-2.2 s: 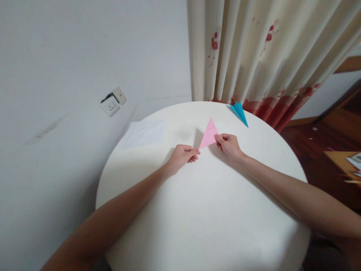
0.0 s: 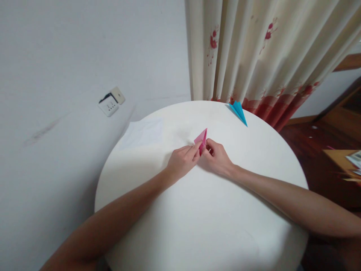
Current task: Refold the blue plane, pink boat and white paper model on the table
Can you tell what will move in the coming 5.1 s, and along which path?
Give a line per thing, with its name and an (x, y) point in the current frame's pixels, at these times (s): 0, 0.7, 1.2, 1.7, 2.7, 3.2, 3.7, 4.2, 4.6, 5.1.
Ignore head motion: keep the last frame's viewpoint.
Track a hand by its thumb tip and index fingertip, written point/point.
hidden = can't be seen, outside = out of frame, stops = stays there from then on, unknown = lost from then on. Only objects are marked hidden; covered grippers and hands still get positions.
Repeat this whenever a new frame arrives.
pink paper boat: (201, 141) (199, 153) (200, 149) (201, 145) (200, 156) (197, 153) (198, 154) (198, 154) (199, 150) (200, 145)
left hand: (197, 153)/(201, 143) (195, 149)/(198, 152) (194, 146)/(199, 141) (193, 143)/(195, 142) (203, 153)/(200, 145) (196, 145)/(196, 144) (198, 147)/(197, 145) (199, 147)/(198, 146) (198, 146)/(191, 134) (200, 151)/(198, 142)
right hand: (202, 148)/(203, 152) (204, 152)/(208, 157) (209, 150)/(214, 152) (208, 149)/(207, 141) (201, 149)/(208, 157) (198, 157)/(202, 160) (198, 157)/(204, 161) (207, 139)/(206, 151) (205, 143)/(206, 141) (208, 142)/(204, 141)

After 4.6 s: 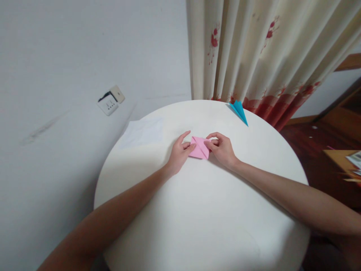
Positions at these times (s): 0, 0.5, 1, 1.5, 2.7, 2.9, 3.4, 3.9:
pink paper boat: (199, 148) (200, 144) (198, 143) (200, 147) (203, 151) (200, 146) (197, 149) (196, 156)
left hand: (198, 144)/(191, 133) (200, 150)/(199, 141) (193, 142)/(194, 144) (194, 143)/(194, 141) (203, 151)/(204, 156) (201, 148)/(201, 153) (201, 148)/(198, 154) (188, 138)/(191, 140)
right hand: (205, 142)/(207, 140) (208, 141)/(204, 140) (207, 143)/(202, 140) (206, 142)/(204, 141) (203, 146)/(208, 151) (201, 148)/(206, 154) (200, 148)/(206, 155) (199, 153)/(207, 160)

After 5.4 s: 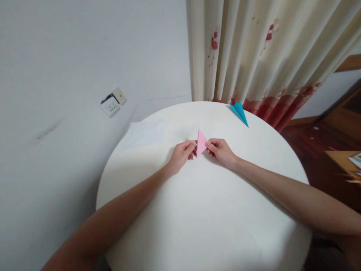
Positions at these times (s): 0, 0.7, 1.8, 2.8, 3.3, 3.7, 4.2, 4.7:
pink paper boat: (201, 143) (202, 146) (202, 148) (201, 150) (201, 148) (200, 148) (202, 156) (201, 159)
left hand: (197, 143)/(200, 147) (200, 146)/(200, 157) (201, 150)/(202, 141) (204, 154)/(201, 140) (201, 148)/(201, 149) (201, 148)/(201, 149) (205, 151)/(202, 158) (203, 152)/(200, 154)
right hand: (204, 142)/(208, 150) (204, 143)/(208, 152) (206, 141)/(208, 154) (203, 144)/(207, 152) (202, 146)/(207, 152) (203, 144)/(206, 151) (202, 149)/(203, 153) (202, 153)/(202, 156)

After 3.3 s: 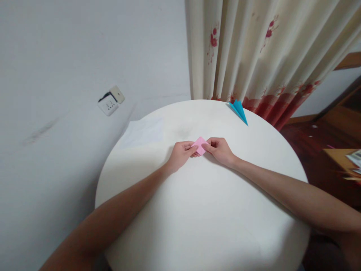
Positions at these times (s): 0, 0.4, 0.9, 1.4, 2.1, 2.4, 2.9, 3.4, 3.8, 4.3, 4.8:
pink paper boat: (200, 146) (199, 146) (201, 154) (200, 157) (199, 150) (198, 141) (199, 135) (197, 143) (196, 143) (209, 127) (228, 108)
left hand: (201, 146)/(200, 147) (200, 146)/(201, 147) (204, 150)/(202, 157) (202, 151)/(200, 153) (196, 144)/(194, 146) (188, 137)/(188, 137) (184, 135)/(182, 135) (188, 138)/(187, 135) (189, 137)/(186, 135) (178, 131)/(181, 131) (176, 131)/(179, 132)
right hand: (202, 145)/(207, 150) (203, 143)/(206, 150) (201, 148)/(203, 151) (201, 151)/(202, 155) (206, 144)/(206, 148) (211, 136)/(210, 139) (216, 131)/(215, 133) (209, 140)/(209, 141) (208, 141)/(206, 141) (220, 130)/(216, 132) (234, 111)/(231, 114)

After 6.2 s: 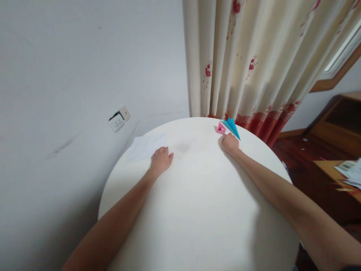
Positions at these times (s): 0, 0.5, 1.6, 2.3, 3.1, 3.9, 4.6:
white paper sheet: (147, 148) (172, 153) (195, 162) stops
left hand: (172, 154)/(170, 149) (196, 167)/(197, 158) (190, 160)/(193, 153) (190, 160)/(192, 153) (187, 160)/(190, 153) unknown
right hand: (224, 139)/(224, 138) (221, 145)/(221, 145) (201, 159)/(199, 149) stops

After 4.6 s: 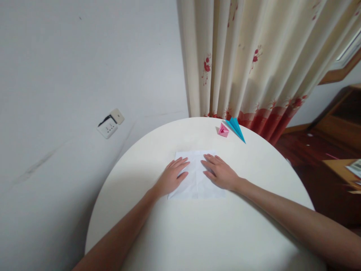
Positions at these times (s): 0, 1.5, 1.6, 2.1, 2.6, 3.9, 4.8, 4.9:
white paper sheet: (196, 175) (197, 178) (196, 177) (199, 177) (199, 181) (201, 183) (200, 194) (201, 193)
left hand: (187, 173)/(191, 164) (188, 168)/(189, 172) (188, 168)/(190, 172) (190, 174)/(191, 176) (193, 177)/(193, 180) (195, 177)/(195, 180) (191, 175)/(196, 171) (192, 181)/(198, 172)

